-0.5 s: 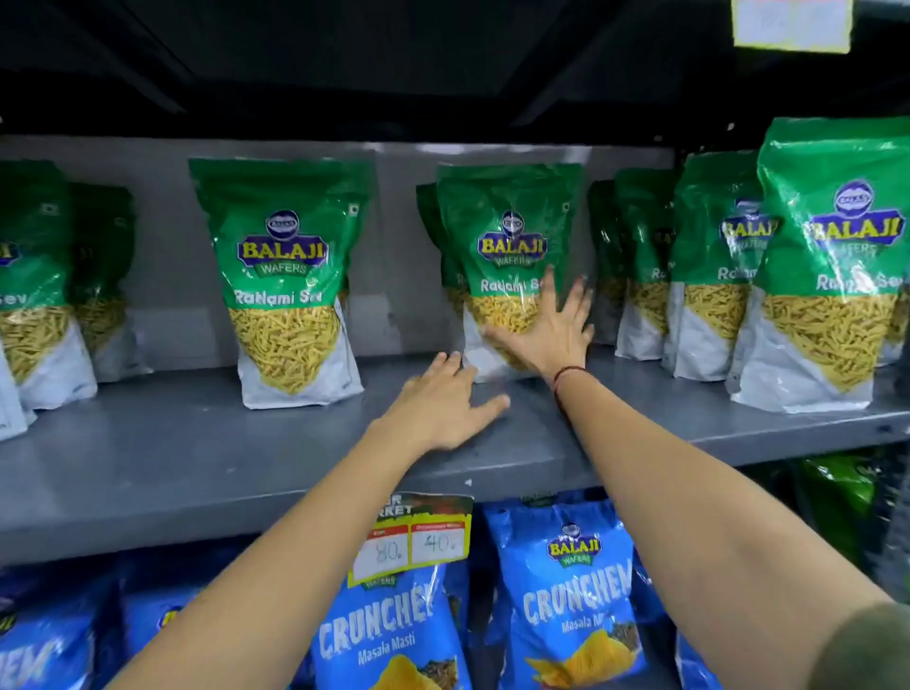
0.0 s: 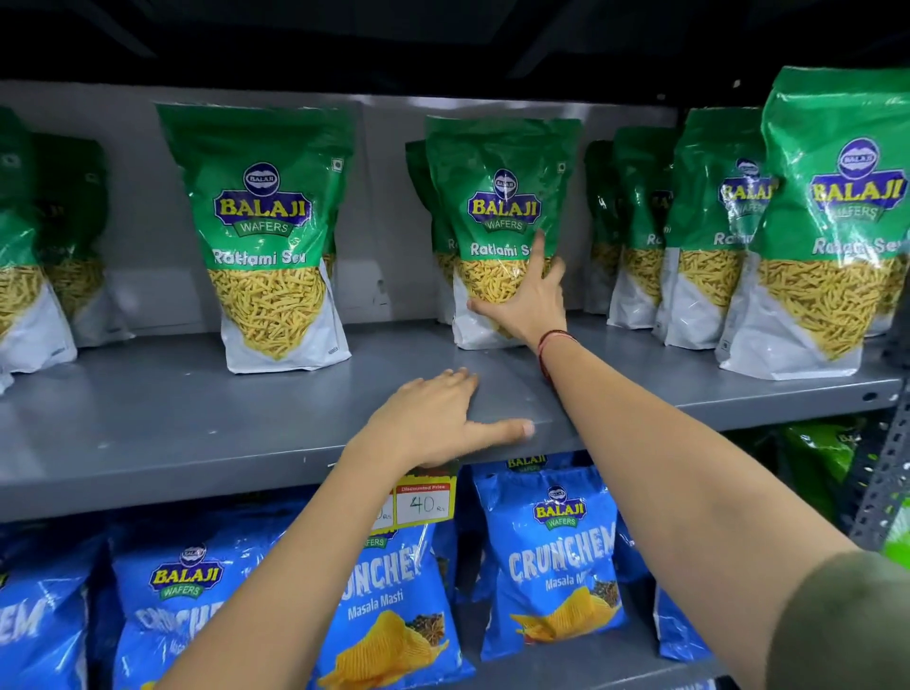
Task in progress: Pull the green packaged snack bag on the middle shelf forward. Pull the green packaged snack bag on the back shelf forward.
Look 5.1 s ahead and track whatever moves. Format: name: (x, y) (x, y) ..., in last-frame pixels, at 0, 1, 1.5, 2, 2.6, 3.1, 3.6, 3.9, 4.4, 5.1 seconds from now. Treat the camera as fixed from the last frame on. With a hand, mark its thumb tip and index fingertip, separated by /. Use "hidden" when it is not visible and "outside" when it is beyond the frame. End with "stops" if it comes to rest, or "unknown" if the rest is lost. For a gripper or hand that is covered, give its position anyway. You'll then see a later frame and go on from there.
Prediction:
green Balaji Ratlami Sev bag: (502, 232) (568, 233) (569, 233) (569, 234) (570, 232) (555, 234) stops
green Balaji Ratlami Sev bag: (267, 239) (267, 239) (267, 239) (267, 239) (267, 239) (267, 239) (268, 238) (249, 240) (178, 246) (188, 242)
left hand: (526, 426)/(477, 379) (524, 438)/(476, 376) (525, 438)/(476, 374) (523, 443)/(478, 374) (482, 434)/(441, 375) (121, 445)/(130, 429) (84, 447)/(106, 461) (78, 447)/(92, 470) (65, 443)/(95, 463) (71, 445)/(95, 463)
right hand: (470, 302)/(541, 232) (522, 343)/(618, 234) (528, 362)/(650, 266) (531, 359)/(644, 268) (518, 335)/(653, 265) (183, 281)/(287, 207) (207, 297)/(282, 224) (185, 311)/(262, 221) (97, 362)/(201, 222) (148, 384)/(240, 314)

